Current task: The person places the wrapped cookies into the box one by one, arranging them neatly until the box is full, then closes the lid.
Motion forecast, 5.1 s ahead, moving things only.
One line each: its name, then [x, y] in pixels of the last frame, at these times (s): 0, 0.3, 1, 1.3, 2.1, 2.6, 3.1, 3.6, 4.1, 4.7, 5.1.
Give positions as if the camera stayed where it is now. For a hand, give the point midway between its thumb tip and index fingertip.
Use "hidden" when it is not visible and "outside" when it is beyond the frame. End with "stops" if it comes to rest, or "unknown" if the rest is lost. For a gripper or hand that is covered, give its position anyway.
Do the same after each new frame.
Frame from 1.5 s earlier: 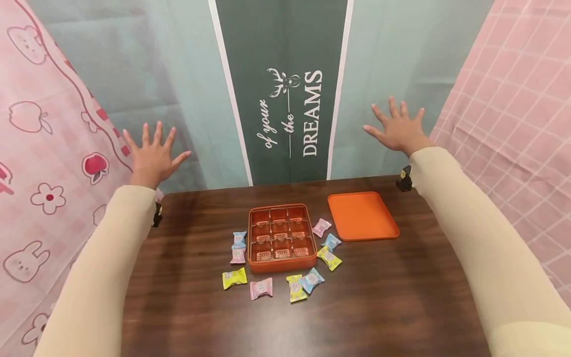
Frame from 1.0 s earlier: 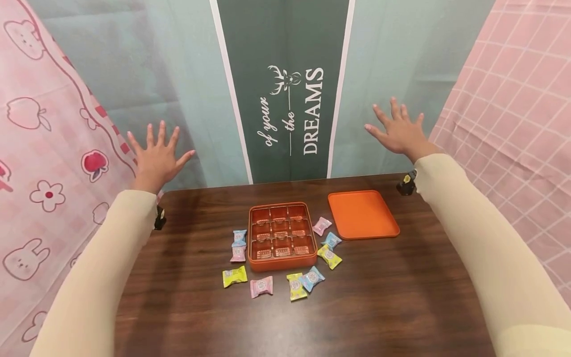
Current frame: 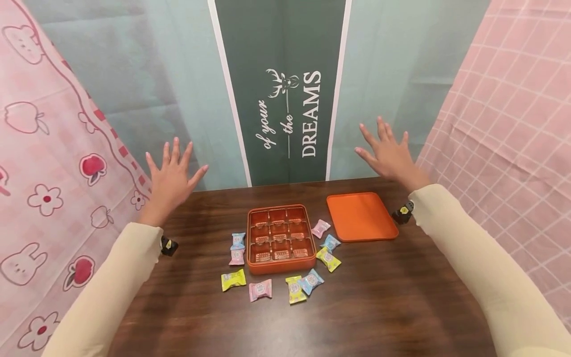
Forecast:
left hand: [200, 154] [202, 157] [213, 175] [221, 181] [238, 197] [245, 205] [248, 213] [250, 220] [254, 223] stops

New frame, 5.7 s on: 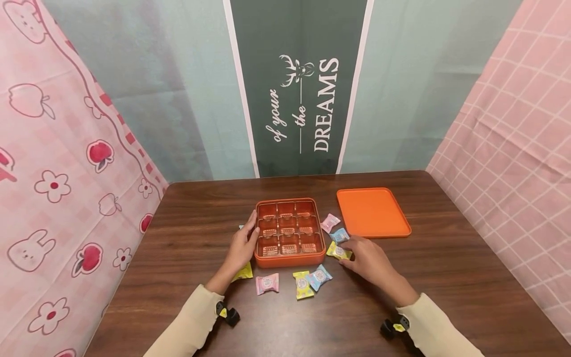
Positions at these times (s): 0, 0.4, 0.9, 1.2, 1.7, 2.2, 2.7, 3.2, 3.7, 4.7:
yellow wrapped cookie: [339, 252] [340, 252] [341, 253] [342, 253] [342, 243] [339, 231] [333, 223] [326, 216] [322, 212] [312, 208]
right hand: [347, 258] [350, 258] [350, 259] [351, 258] [351, 248] [348, 236] [342, 227] [334, 221] [330, 216] [320, 210]

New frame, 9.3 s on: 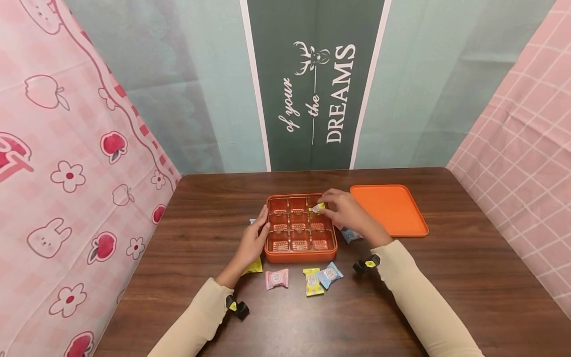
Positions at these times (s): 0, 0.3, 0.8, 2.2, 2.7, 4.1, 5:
pink wrapped cookie: [338, 225] [338, 225] [338, 225] [341, 220] [341, 219] [333, 209] [321, 216]
right hand: [325, 209] [331, 209] [343, 213] [348, 221] [348, 222] [343, 214] [330, 221]

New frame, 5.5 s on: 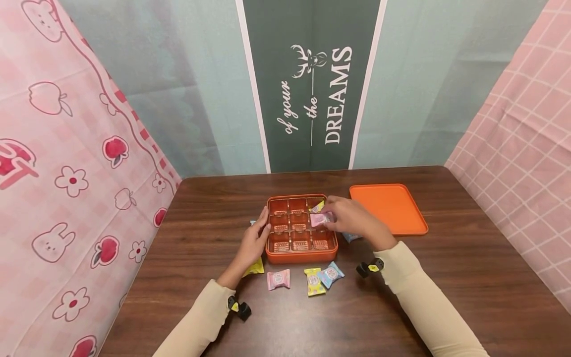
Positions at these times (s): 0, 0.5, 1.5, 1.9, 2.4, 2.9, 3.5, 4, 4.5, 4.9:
right hand: [329, 223] [328, 224] [328, 224] [326, 223] [326, 224] [325, 224] [324, 224] [325, 224] [329, 222] [341, 220]

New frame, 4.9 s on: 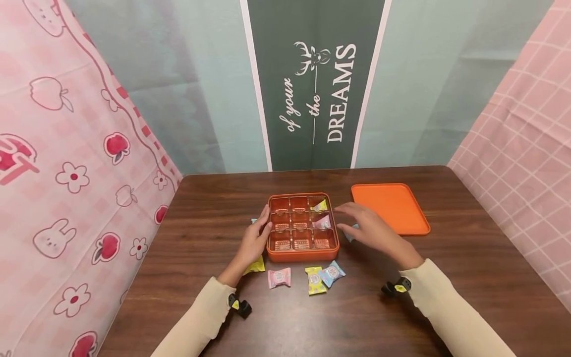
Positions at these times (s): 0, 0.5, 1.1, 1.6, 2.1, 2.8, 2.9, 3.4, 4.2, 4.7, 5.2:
right hand: [343, 219] [356, 230] [365, 239] [366, 244] [364, 240] [359, 243] [359, 244] [357, 245] [356, 244] [359, 240] [362, 236]

